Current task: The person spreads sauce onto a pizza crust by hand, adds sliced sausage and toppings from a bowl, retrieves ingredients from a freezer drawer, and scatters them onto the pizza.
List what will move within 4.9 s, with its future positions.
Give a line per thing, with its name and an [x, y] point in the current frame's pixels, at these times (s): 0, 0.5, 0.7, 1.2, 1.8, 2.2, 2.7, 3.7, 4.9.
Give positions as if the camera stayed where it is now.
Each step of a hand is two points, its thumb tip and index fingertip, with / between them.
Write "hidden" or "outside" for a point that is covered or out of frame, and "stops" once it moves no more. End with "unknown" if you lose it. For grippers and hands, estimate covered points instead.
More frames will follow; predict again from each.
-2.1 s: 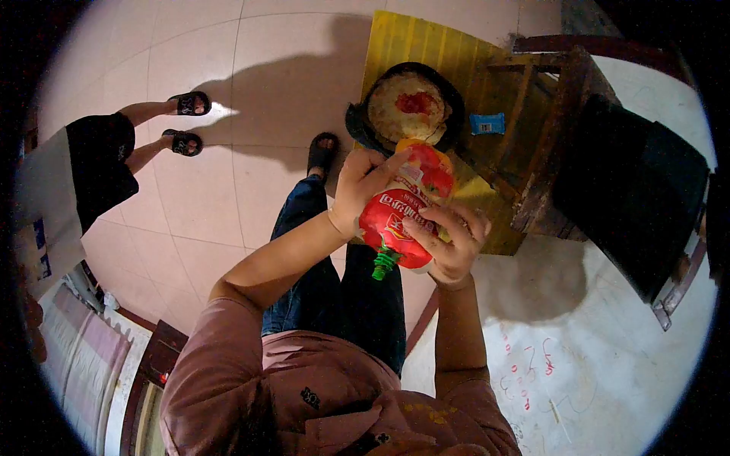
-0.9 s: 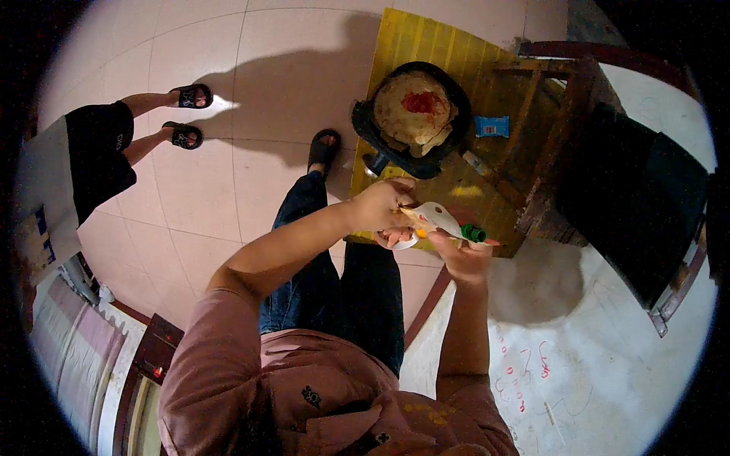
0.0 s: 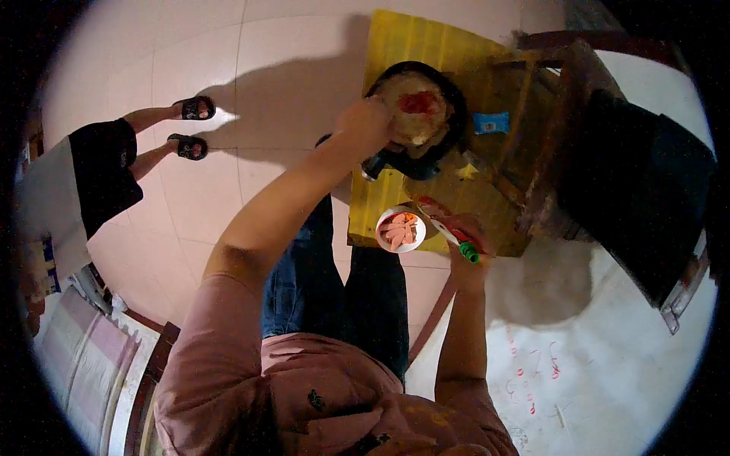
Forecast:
ketchup pouch with green spout: [447, 226] [459, 238] [462, 240] [460, 242] [451, 244] [447, 240] [454, 235] [424, 186] [419, 170]
left hand: [389, 133]/[381, 121] [423, 100]/[415, 88] [417, 105]/[409, 103] [434, 106]/[429, 97] [430, 92]/[432, 87] [433, 93]/[438, 92] [428, 100]/[430, 97] [420, 204]/[422, 204] [412, 179]/[414, 193]
right hand: [447, 240]/[454, 225] [454, 246]/[466, 236] [458, 249]/[468, 240] [455, 251]/[465, 242] [446, 251]/[456, 243] [445, 248]/[453, 239] [449, 243]/[459, 235] [426, 190]/[436, 190] [407, 146]/[418, 144]

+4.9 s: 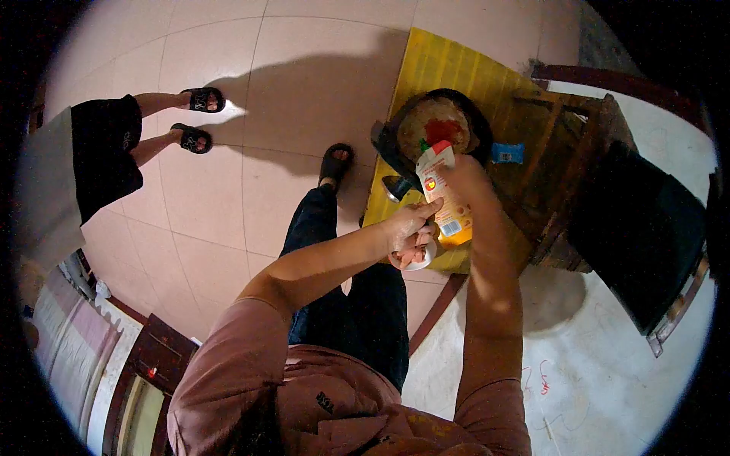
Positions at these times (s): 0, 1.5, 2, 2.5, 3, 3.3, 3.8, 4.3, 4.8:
ketchup pouch with green spout: [445, 194] [457, 178] [444, 194] [460, 219] [490, 261] [512, 283] [491, 311] [493, 334] [494, 319]
small green screw cap: hidden hidden hidden hidden [451, 212] [529, 271] [505, 308] [503, 341] [507, 331]
left hand: [438, 202]/[438, 215] [454, 178]/[448, 190] [440, 194]/[434, 206] [455, 218]/[450, 230] [429, 189]/[435, 189] [488, 224]/[482, 213] [459, 282]/[466, 265] [461, 314]/[469, 296] [464, 311]/[472, 299]
right hand: [437, 169]/[446, 168] [460, 150]/[467, 149] [443, 165]/[452, 164] [463, 194]/[466, 194] [473, 252]/[469, 246] [482, 263]/[483, 255] [450, 286]/[456, 269] [461, 301]/[468, 290] [463, 299]/[469, 288]

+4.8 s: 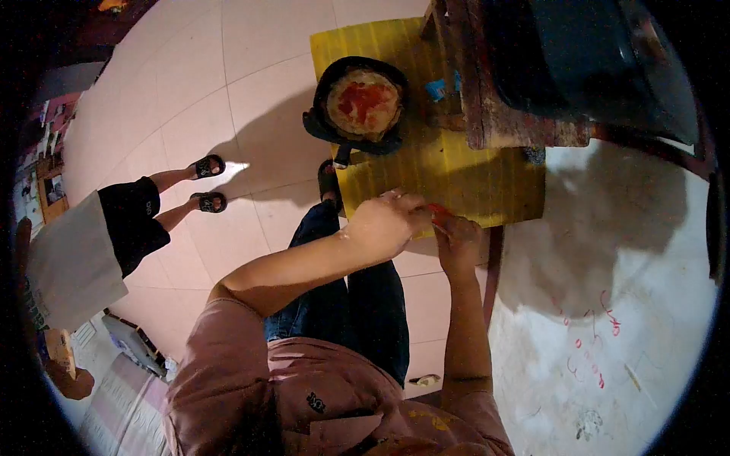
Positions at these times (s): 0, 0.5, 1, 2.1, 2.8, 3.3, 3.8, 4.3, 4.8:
ketchup pouch with green spout: [438, 217] [463, 208] [466, 187] [526, 170] stops
small green screw cap: [421, 205] [451, 212] [480, 189] [562, 191] stops
left hand: [419, 231]/[421, 213] [440, 220]/[437, 202] [450, 205]/[458, 183] [312, 154]/[315, 150] [282, 136]/[286, 135] [281, 137]/[285, 136] [282, 130]/[286, 131] [324, 186]/[327, 183] [376, 220]/[373, 210]
right hand: [436, 230]/[435, 214] [451, 216]/[451, 202] [470, 199]/[472, 195] [374, 92]/[383, 85] [373, 76]/[374, 72] [362, 76]/[365, 71] [368, 76]/[371, 73] [376, 112]/[382, 111] [396, 219]/[405, 211]

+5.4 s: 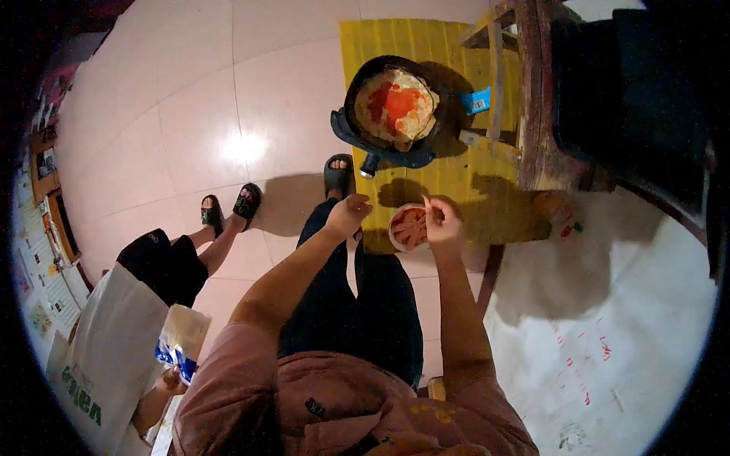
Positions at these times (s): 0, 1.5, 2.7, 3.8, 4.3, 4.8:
pink sausage slice: [428, 204] hidden [394, 96] [383, 121] hidden hidden
left hand: [367, 209]/[368, 204] [318, 164]/[320, 162] [316, 158]/[318, 157] [317, 154]/[318, 153] [312, 155]/[316, 152] [308, 150]/[312, 145]
right hand: [427, 207]/[434, 201] [396, 93]/[401, 89] [389, 109]/[394, 107] [381, 126]/[384, 123] [403, 106]/[410, 106] [397, 90]/[405, 85]

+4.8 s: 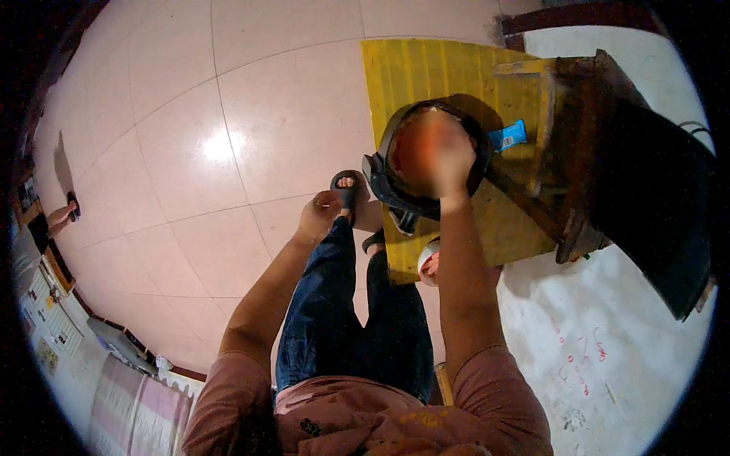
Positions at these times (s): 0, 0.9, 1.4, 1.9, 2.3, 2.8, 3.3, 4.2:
white bowl of toppings: [435, 262] [435, 262] [438, 259] [420, 271] [394, 270] [394, 271] [413, 254] [428, 231]
pink sausage slice: hidden hidden hidden [444, 254] [435, 125] stops
left hand: [337, 203]/[339, 194] [405, 271]/[402, 256] [431, 273]/[426, 248] [414, 284]/[410, 252] [383, 284]/[376, 249] [377, 288]/[375, 250] [397, 277]/[389, 232] [402, 254]/[400, 219]
right hand: [436, 136]/[444, 129] [466, 272]/[469, 268] [436, 273]/[439, 262] [456, 271]/[455, 263] [433, 143]/[438, 139] [457, 185]/[460, 174] [408, 275]/[401, 249] [421, 272]/[422, 258]

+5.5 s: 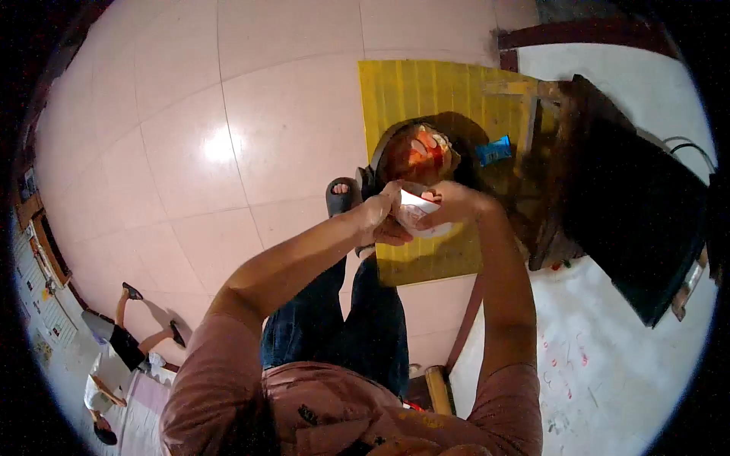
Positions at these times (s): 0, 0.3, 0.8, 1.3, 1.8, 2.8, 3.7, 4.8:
white bowl of toppings: [422, 212] [418, 205] [420, 208] [428, 210] [438, 219] [435, 216] [422, 222] [428, 228]
left hand: [397, 181]/[413, 208] [398, 181]/[414, 205] [397, 185]/[417, 211] [404, 195]/[414, 210] [418, 234]/[423, 186] [419, 178]/[436, 201] [414, 195]/[424, 212] [416, 232]/[411, 206]
right hand: [423, 228]/[423, 213] [416, 222]/[419, 208] [421, 230]/[420, 216] [419, 234]/[426, 222] [419, 255]/[421, 234] [414, 220]/[412, 193] [406, 212]/[407, 195] [415, 237]/[415, 223]

